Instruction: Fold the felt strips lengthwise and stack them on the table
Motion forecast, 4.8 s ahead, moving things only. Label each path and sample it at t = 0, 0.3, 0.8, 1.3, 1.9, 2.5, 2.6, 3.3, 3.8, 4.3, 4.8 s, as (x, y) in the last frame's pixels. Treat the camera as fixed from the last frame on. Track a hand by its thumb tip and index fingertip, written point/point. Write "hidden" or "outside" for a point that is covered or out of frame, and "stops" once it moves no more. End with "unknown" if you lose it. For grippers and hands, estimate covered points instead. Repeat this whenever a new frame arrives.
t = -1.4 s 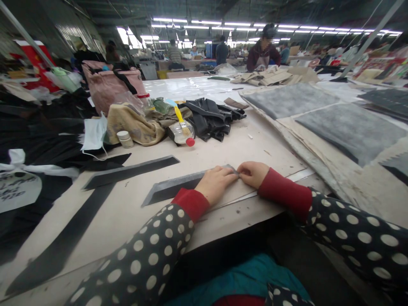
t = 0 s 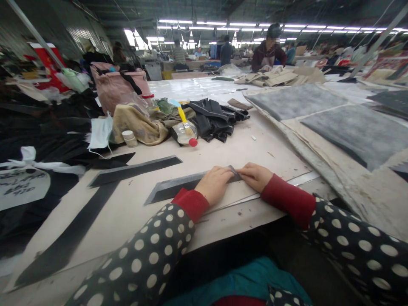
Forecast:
black felt strip with grey glued edge: (191, 183) (191, 182) (190, 182) (190, 183) (188, 182) (197, 181) (198, 181) (201, 180) (209, 179) (213, 179) (207, 180)
left hand: (226, 180)/(236, 176) (226, 181)/(235, 177) (232, 181)/(237, 177) (226, 179)/(235, 175) (224, 178)/(224, 165) (218, 171)/(220, 169) (217, 170)/(221, 168) (218, 171)/(223, 173) (210, 171)/(216, 169) (212, 171)/(218, 173) (199, 174)/(206, 172)
right hand: (242, 175)/(232, 174) (241, 177)/(234, 176) (242, 178)/(237, 179) (241, 178)/(231, 174) (235, 172)/(227, 170) (231, 170)/(225, 165) (232, 168)/(226, 165) (233, 170)/(226, 172) (227, 171)/(230, 169) (225, 175)/(223, 174) (217, 175)/(212, 170)

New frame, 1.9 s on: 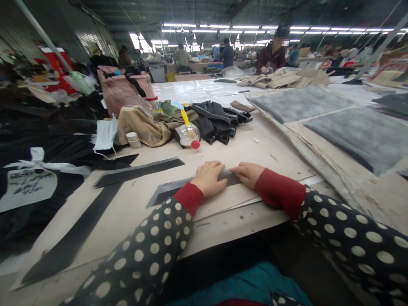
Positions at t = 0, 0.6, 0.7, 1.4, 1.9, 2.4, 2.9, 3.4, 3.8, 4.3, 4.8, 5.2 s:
black felt strip with grey glued edge: (190, 184) (198, 183) (200, 184) (203, 182) (211, 182) (214, 181) (208, 183) (207, 185) (205, 185) (205, 184) (208, 185) (209, 183)
left hand: (226, 181)/(225, 167) (219, 173)/(222, 172) (219, 172)/(222, 171) (219, 174)/(225, 175) (211, 173)/(217, 172) (214, 174)/(219, 176) (201, 177)/(208, 175) (201, 178)/(208, 178) (189, 180)/(197, 178) (183, 182)/(190, 176) (180, 183)/(187, 182) (168, 182)/(175, 177)
right hand: (237, 175)/(229, 172) (233, 172)/(227, 168) (234, 171)/(228, 168) (235, 173)/(228, 174) (228, 174)/(232, 172) (226, 177)/(224, 177) (218, 177)/(214, 173) (209, 181)/(213, 179) (207, 180)/(201, 177) (196, 184)/(202, 182) (194, 185)/(192, 185) (188, 185)/(188, 183)

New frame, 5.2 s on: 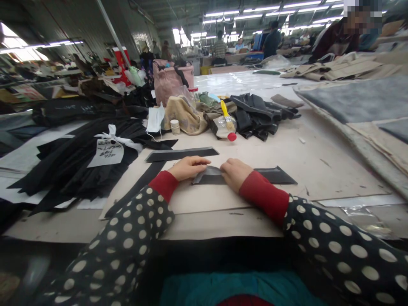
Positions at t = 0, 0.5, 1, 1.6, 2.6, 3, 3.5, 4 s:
black felt strip with grey glued edge: (244, 176) (243, 176) (242, 177) (254, 207) (257, 207) (257, 206) (258, 209) (260, 212)
left hand: (206, 167)/(210, 164) (204, 172)/(211, 173) (212, 177)/(210, 178) (219, 174)/(219, 164) (226, 166)/(229, 164) (223, 166)/(229, 167) (231, 168)/(230, 169) (233, 168)/(237, 167)
right hand: (223, 174)/(222, 172) (222, 176)/(216, 175) (224, 175)/(225, 179) (267, 203)/(260, 197) (236, 167)/(231, 165) (237, 167)/(231, 168) (239, 171)/(230, 169) (244, 167)/(241, 164)

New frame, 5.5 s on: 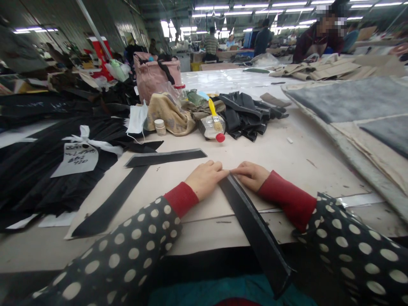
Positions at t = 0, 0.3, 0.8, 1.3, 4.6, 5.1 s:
left hand: (219, 177)/(228, 174) (219, 174)/(223, 173) (220, 176)/(219, 170) (222, 176)/(220, 174) (215, 170)/(217, 172) (161, 140)/(163, 137)
right hand: (238, 176)/(228, 174) (233, 178)/(230, 177) (234, 172)/(229, 171) (229, 174)/(229, 176) unknown

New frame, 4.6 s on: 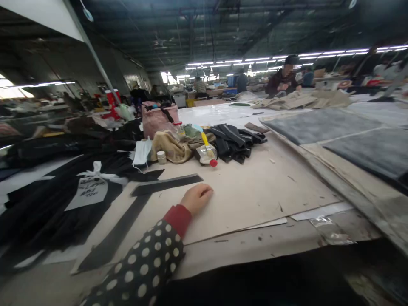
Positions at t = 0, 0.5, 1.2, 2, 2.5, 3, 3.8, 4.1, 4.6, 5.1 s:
narrow black felt strip: (168, 184) (168, 184) (168, 184) (172, 183) (202, 191) (218, 179) (222, 206) (222, 206) (222, 207) (218, 208)
black felt strip with grey glued edge: hidden hidden (228, 197) (210, 207) (215, 203) stops
left hand: (211, 192)/(213, 193) (165, 170)/(166, 167) (202, 196)/(215, 186) (182, 182)/(182, 178) (209, 194)/(213, 185) (181, 187)/(183, 180) (180, 218)/(183, 201) (181, 218)/(184, 202) (182, 218)/(184, 201) (181, 217)/(185, 209)

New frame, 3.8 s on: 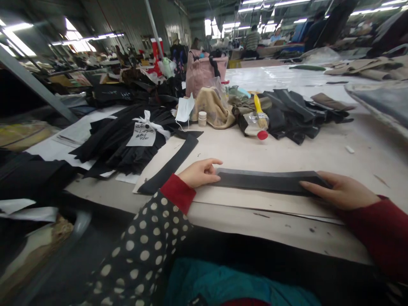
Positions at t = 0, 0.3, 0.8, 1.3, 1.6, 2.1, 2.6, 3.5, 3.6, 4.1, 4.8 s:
narrow black felt strip: (268, 182) (267, 182) (267, 183) (262, 183) (262, 182) (260, 182) (267, 182) (257, 181) (258, 181) (256, 180) (253, 181)
left hand: (220, 179)/(223, 165) (221, 180)/(224, 166) (221, 180)/(224, 166) (221, 179)/(224, 173) (222, 180)/(223, 180) (222, 180)/(223, 180) (243, 183)/(235, 183) (304, 188)/(313, 194) (305, 189)/(314, 194) (308, 191)/(319, 196) (308, 192)/(322, 193)
right hand: (301, 184)/(303, 185) (302, 185)/(303, 184) (302, 184)/(304, 185) (302, 185)/(300, 183) (301, 185)/(298, 184) (300, 186)/(300, 185) (315, 189)/(311, 185) (323, 188)/(315, 185) (324, 188)/(316, 186) (321, 185)/(318, 187) (328, 193)/(325, 194)

